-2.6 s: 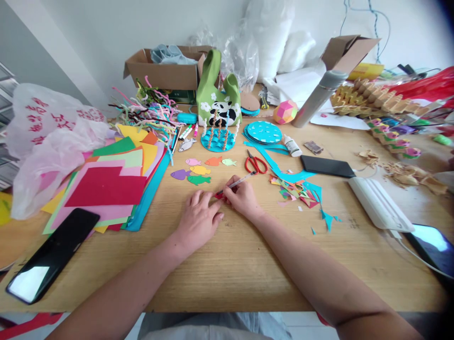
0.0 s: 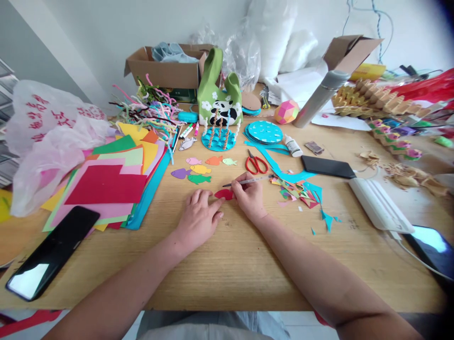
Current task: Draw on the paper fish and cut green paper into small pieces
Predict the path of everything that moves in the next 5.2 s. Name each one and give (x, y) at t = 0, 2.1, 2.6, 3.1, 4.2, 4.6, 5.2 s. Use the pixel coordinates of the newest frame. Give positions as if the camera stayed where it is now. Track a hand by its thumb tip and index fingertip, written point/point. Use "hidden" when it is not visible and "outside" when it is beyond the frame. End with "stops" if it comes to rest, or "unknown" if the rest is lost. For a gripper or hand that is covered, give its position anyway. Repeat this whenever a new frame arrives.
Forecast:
gray pen with black tip: (243, 182) hidden hidden (278, 228) (209, 181) (202, 183) (208, 191)
red paper fish: (224, 195) (221, 183) stops
yellow paper fish: (200, 169) (200, 169) (200, 169) (200, 169) (200, 169) (200, 169) (198, 185)
dark green paper fish: (199, 178) (199, 178) (199, 178) (199, 178) (199, 178) (189, 187) (185, 186)
left hand: (219, 213)/(224, 201) (218, 207)/(222, 198) (218, 208)/(222, 199) (218, 207)/(221, 200) (200, 195)/(193, 192) (191, 193)/(184, 199) (187, 193)/(184, 192)

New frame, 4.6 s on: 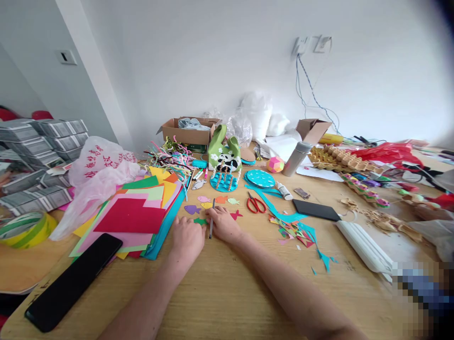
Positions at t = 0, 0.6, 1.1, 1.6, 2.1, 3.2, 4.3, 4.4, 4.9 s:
gray pen with black tip: (212, 218) (217, 226) (223, 237) (244, 218) (236, 224) (232, 223) stops
yellow paper fish: (206, 206) (207, 221) (211, 230) (215, 234) stops
dark green paper fish: (200, 221) (197, 220) (193, 220) (188, 220) stops
left hand: (204, 226)/(196, 232) (200, 226)/(196, 226) (204, 230)/(207, 232) (201, 245)/(217, 242) (208, 256)/(219, 244) (210, 251)/(216, 244) stops
right hand: (208, 220)/(205, 216) (213, 227)/(211, 226) (216, 237)/(216, 238) (238, 213)/(227, 212) (225, 224)/(225, 223) (221, 222)/(226, 225) stops

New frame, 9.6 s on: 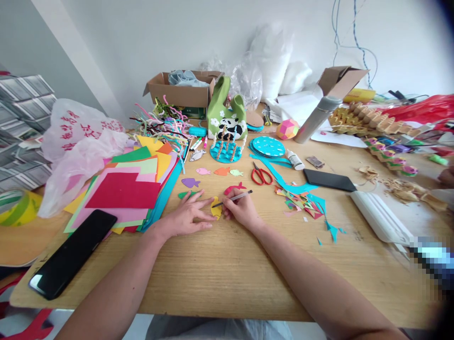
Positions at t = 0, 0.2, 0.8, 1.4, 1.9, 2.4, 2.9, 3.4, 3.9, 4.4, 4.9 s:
gray pen with black tip: (233, 199) (233, 199) (233, 199) (233, 199) (233, 199) (233, 200) (233, 200) (233, 200) (242, 197) stops
right hand: (220, 200)/(227, 200) (221, 199)/(227, 200) (221, 201)/(227, 201) (221, 202)/(227, 201) (221, 203)/(227, 202) (221, 203)/(227, 202) (222, 204)/(227, 202) (222, 204)/(227, 203) (230, 196)/(236, 199) stops

